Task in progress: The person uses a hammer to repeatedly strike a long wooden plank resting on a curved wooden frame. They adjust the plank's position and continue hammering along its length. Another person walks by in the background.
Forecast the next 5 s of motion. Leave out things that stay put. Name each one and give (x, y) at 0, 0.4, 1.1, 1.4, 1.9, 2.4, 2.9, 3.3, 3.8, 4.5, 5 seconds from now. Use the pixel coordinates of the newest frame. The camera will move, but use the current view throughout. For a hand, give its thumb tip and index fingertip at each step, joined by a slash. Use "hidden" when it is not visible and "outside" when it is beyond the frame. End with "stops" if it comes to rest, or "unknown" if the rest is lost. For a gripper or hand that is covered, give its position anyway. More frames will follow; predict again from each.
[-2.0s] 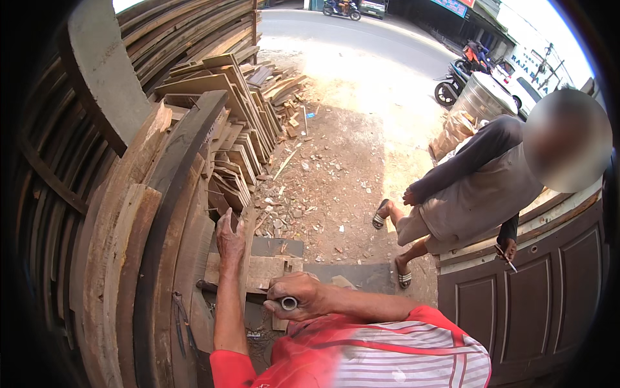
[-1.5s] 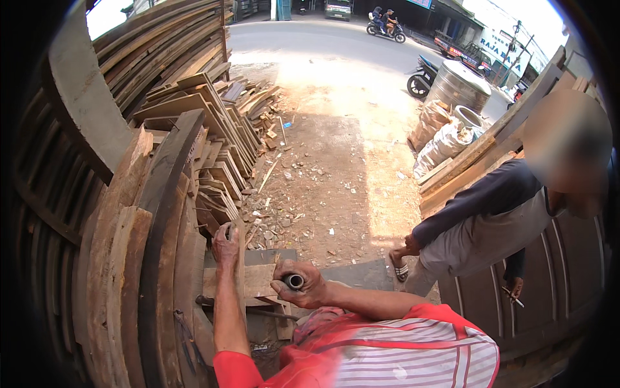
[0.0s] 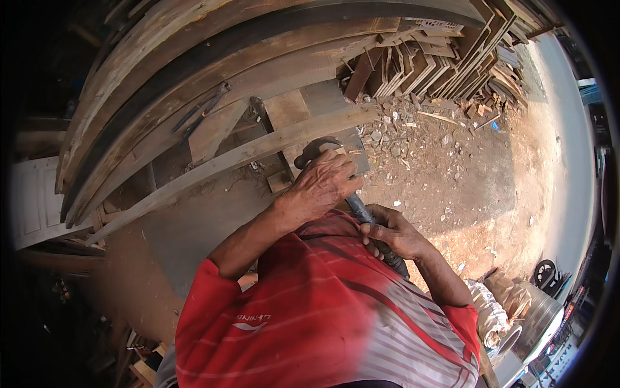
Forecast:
claw hammer: (354, 202) (436, 135) (414, 135) (527, 209) (405, 150) (395, 167) (363, 154) (346, 163) (436, 200) (414, 184) (338, 163)
long narrow wooden plank: (228, 161) (229, 161) (235, 161) (233, 162) (231, 160) (202, 178) (208, 179) (209, 178) (211, 179) (215, 179) (218, 178)
left hand: (340, 191)/(355, 183) (309, 149)/(299, 121) (309, 140)/(294, 119) (308, 147)/(293, 127) (306, 146)/(294, 124) (262, 164)/(250, 148) stops
right hand: (365, 229)/(360, 217) (408, 176)/(414, 169) (407, 166)/(414, 170) (468, 188)/(460, 171) (394, 177)/(397, 187) (378, 202)/(385, 206) (351, 190)/(365, 194) (345, 193)/(359, 196) (357, 194)/(365, 192) (351, 191)/(362, 194) (331, 203)/(343, 197)

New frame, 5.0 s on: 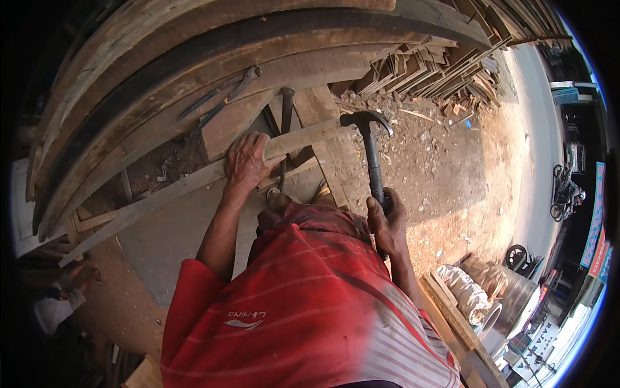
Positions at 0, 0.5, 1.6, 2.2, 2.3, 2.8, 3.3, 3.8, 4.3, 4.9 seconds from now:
claw hammer: (372, 160) (375, 175) (377, 196) (386, 207) (389, 206) (382, 195) (347, 149) outside outside outside
rebar crowbar: (286, 128) (286, 128) (286, 128) (286, 128) (286, 128) (287, 169) (268, 255) (253, 299) (270, 302) (284, 306)
left hand: (281, 159)/(265, 142) (287, 155)/(267, 138) (301, 166)/(290, 163) (283, 145)/(271, 142) (283, 144)/(271, 141) (287, 165)/(279, 165) (282, 260)/(279, 262) (270, 266)/(273, 268) (286, 264)/(289, 268) (291, 268)/(296, 272)
right hand: (371, 198)/(374, 192) (369, 217)/(383, 196) (384, 230)/(388, 212) (405, 233)/(406, 215) (405, 230)/(406, 215) (395, 219)/(397, 209) (369, 178)/(374, 158) outside outside (265, 10)/outside

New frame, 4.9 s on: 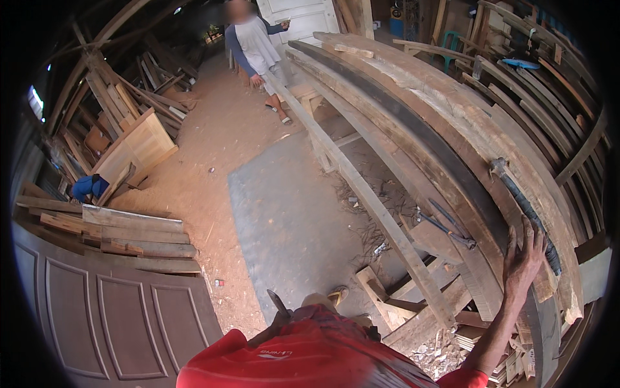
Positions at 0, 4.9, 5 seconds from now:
rebar crowbar: (279, 305) (411, 150) (378, 197)
right hand: (516, 233)/(526, 217) (376, 210)/(396, 211) (373, 208)/(394, 211)

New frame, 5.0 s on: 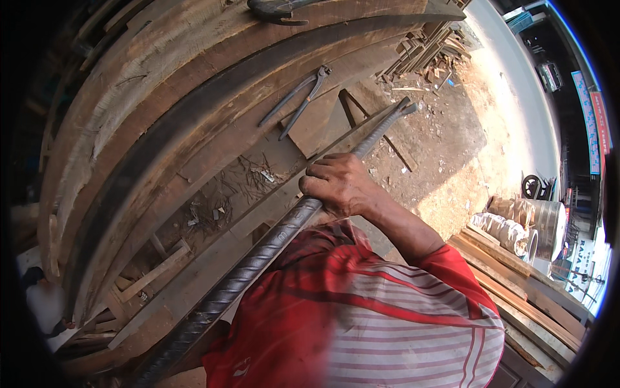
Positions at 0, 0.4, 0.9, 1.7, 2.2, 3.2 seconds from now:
rebar crowbar: (300, 215) (281, 205) (276, 205) (276, 204) (279, 203) (308, 193)
right hand: (306, 216)/(311, 187) (292, 204)/(300, 180) (292, 206)/(295, 179) (291, 207)/(282, 190) (293, 211)/(286, 192) (423, 106)/(422, 107)

